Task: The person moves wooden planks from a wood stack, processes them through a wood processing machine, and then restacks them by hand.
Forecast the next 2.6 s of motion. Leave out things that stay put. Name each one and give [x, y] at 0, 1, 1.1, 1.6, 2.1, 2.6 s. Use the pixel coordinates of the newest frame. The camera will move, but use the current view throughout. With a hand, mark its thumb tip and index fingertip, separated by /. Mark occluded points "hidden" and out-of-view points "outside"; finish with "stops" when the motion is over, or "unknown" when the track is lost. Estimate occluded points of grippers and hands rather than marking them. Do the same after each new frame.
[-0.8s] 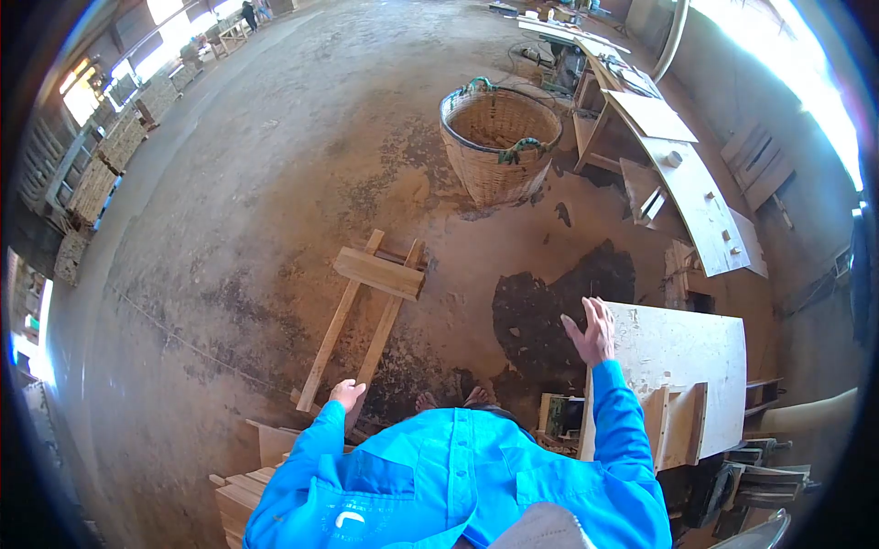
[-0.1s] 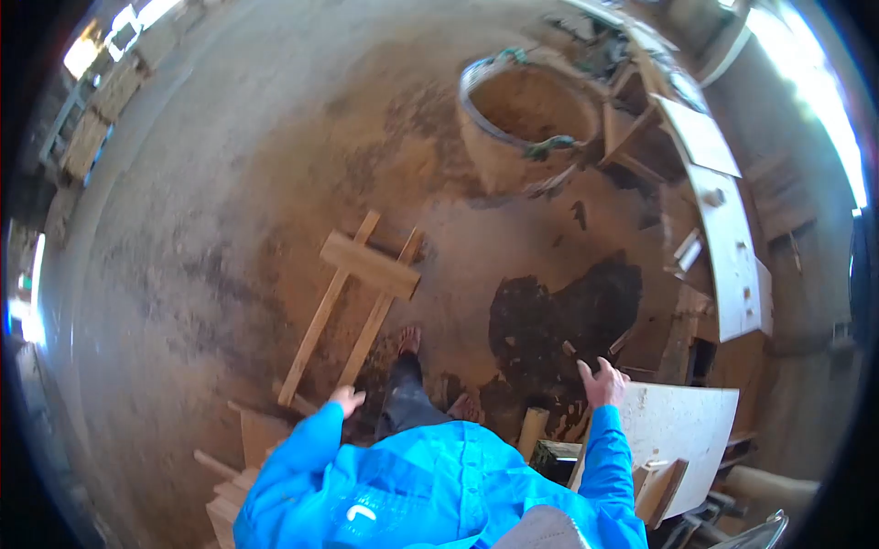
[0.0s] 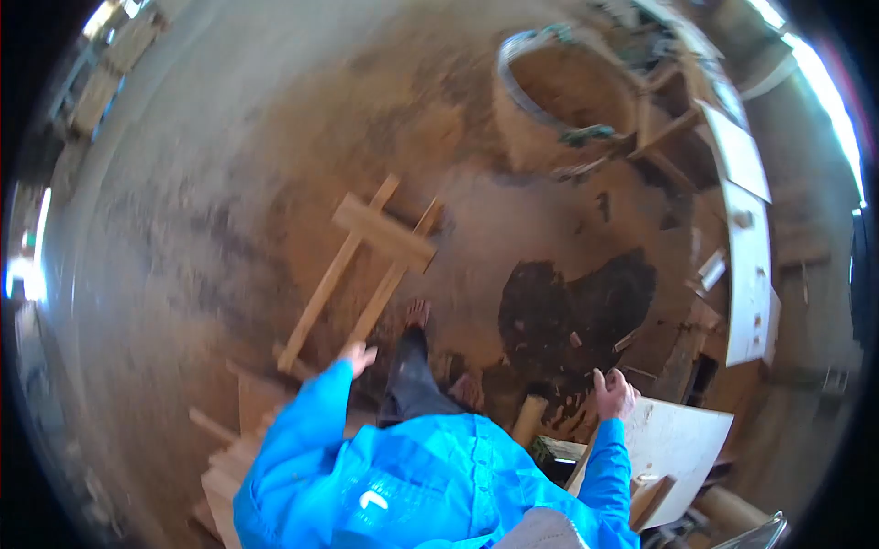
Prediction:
bundle of short wooden planks: [380, 240] [380, 247] [380, 250] [426, 299] [596, 470] outside
left hand: [380, 353]/[370, 347] [379, 239]/[382, 244] [379, 244]/[382, 248] [422, 304]/[427, 304] [581, 499]/[592, 470] outside/[589, 546]
right hand: [598, 374]/[615, 372] [588, 362]/[597, 362] [602, 375]/[613, 373] [601, 378]/[626, 363] [547, 517]/[591, 478] outside

